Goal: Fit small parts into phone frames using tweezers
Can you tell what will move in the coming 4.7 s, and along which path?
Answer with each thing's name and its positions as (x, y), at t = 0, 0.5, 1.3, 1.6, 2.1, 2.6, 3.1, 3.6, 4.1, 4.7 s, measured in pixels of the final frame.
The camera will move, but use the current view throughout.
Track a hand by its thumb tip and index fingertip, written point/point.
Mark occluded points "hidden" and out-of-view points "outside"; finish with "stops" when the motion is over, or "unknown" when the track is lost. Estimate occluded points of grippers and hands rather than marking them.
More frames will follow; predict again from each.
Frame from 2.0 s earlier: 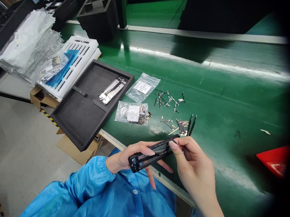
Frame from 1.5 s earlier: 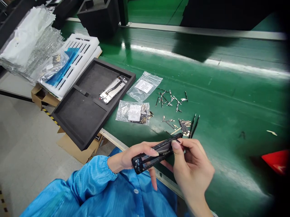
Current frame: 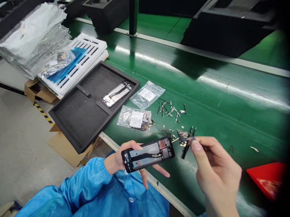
black phone frame with silver plate: (148, 155) (143, 150) (153, 161) (154, 160) (152, 159) (150, 160) (150, 160) (150, 159) (150, 160) (147, 160)
black tweezers: (188, 145) (188, 145) (206, 161) (185, 165) (170, 159) (164, 161) (167, 165) (165, 164) (164, 164) (167, 162)
small black flex strip: (190, 139) (179, 110) hidden hidden hidden hidden hidden hidden hidden hidden
left hand: (137, 146)/(164, 152) (133, 141)/(161, 150) (148, 153)/(157, 150) (148, 171)/(157, 145) (152, 172)/(155, 146) (150, 172)/(152, 150) (151, 173)/(153, 147) (150, 170)/(153, 147) (150, 171)/(152, 148) (145, 165)/(153, 150)
right hand: (192, 140)/(189, 142) (180, 111)/(183, 109) (195, 158)/(192, 155) (175, 167)/(172, 163) (171, 162)/(170, 159) (170, 162)/(166, 159) (169, 163)/(167, 160) (168, 163)/(166, 161) (168, 162)/(166, 161) (165, 161)/(161, 158)

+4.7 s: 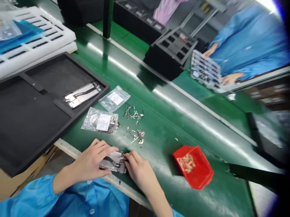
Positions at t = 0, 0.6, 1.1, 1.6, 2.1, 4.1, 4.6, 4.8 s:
black phone frame with silver plate: (111, 162) (110, 165) (109, 165) (119, 169) (132, 174) hidden (131, 164) (131, 164)
black tweezers: (127, 160) (130, 166) (144, 119) hidden hidden hidden (168, 144) (168, 144)
right hand: (127, 159)/(124, 157) (133, 163)/(127, 156) (139, 118)/(139, 119) unknown

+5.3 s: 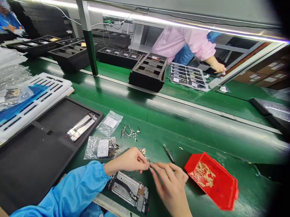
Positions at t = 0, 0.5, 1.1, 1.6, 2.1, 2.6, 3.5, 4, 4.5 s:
black phone frame with silver plate: (128, 191) (128, 191) (133, 190) (130, 189) (128, 188) (129, 189) (136, 197) (131, 187) (130, 181)
small black flex strip with gold tip: (149, 163) (153, 169) (143, 186) (142, 186) (140, 184) hidden hidden hidden hidden
left hand: (148, 170)/(150, 172) (155, 179)/(156, 172) (135, 196)/(137, 171) (125, 204)/(132, 173) (127, 203)/(132, 172) (126, 200)/(128, 185) (129, 211)/(137, 172) (135, 203)/(134, 175) (129, 179)/(126, 172)
right hand: (154, 171)/(151, 165) (203, 184)/(202, 175) (146, 186)/(145, 191) (143, 186)/(143, 192) (142, 186)/(142, 190) (142, 189)/(143, 177) (147, 184)/(142, 182) unknown

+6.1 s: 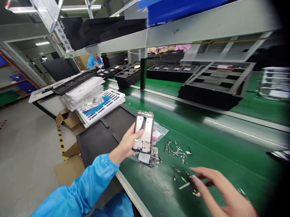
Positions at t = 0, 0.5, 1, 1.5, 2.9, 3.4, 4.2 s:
black phone frame with silver plate: (144, 132) (195, 177) (195, 184) (190, 182) (193, 179) (191, 181) (188, 174)
left hand: (146, 128)/(146, 122) (195, 157)/(226, 185) (207, 178)/(227, 214) (212, 184)/(219, 203) (199, 172)/(231, 209) (202, 169)/(247, 216) (200, 169)/(213, 186)

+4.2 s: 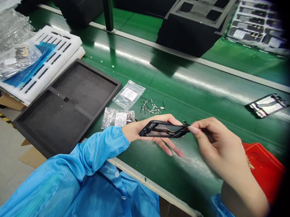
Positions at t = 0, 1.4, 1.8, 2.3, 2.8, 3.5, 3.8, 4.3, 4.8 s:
black phone frame with silver plate: (164, 130) (150, 159) (149, 159) stops
black tweezers: hidden (176, 167) (172, 166) (170, 163) (165, 165) (165, 165) (163, 164) (163, 166) (166, 166)
left hand: (180, 124)/(186, 135) (151, 172)/(157, 141) (148, 176)/(155, 142) (151, 178)/(151, 141) (152, 177)/(151, 140) (152, 175)/(151, 140) (152, 175)/(151, 140) (153, 173)/(151, 140) (152, 172)/(150, 140)
right hand: (193, 127)/(192, 132) (170, 163)/(167, 160) (167, 161)/(165, 159) (165, 160)/(162, 159) (164, 161)/(160, 158) (162, 161)/(160, 159) (161, 160)/(159, 157) (161, 159)/(160, 157) (162, 160)/(162, 158)

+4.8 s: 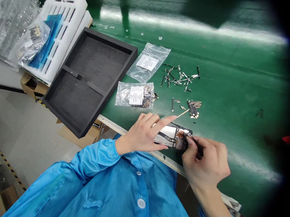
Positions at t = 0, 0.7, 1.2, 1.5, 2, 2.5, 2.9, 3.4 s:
black phone frame with silver plate: (170, 136) (170, 136) (170, 136) (170, 136) (170, 138) (170, 137) (167, 142) (167, 142)
black tweezers: (196, 145) (236, 141) stops
left hand: (174, 151)/(174, 116) (173, 150)/(176, 117) (172, 151)/(175, 117) (173, 151)/(175, 117) (174, 153)/(174, 119) (170, 153)/(175, 121) (198, 115)/(193, 106) (215, 97)/(193, 106)
right hand: (190, 139)/(189, 138) (183, 135)/(183, 132) (184, 137)/(185, 134) (191, 139)/(191, 137) (224, 85)/(224, 82) (214, 98)/(212, 100) (189, 111)/(186, 109) (214, 104)/(210, 104)

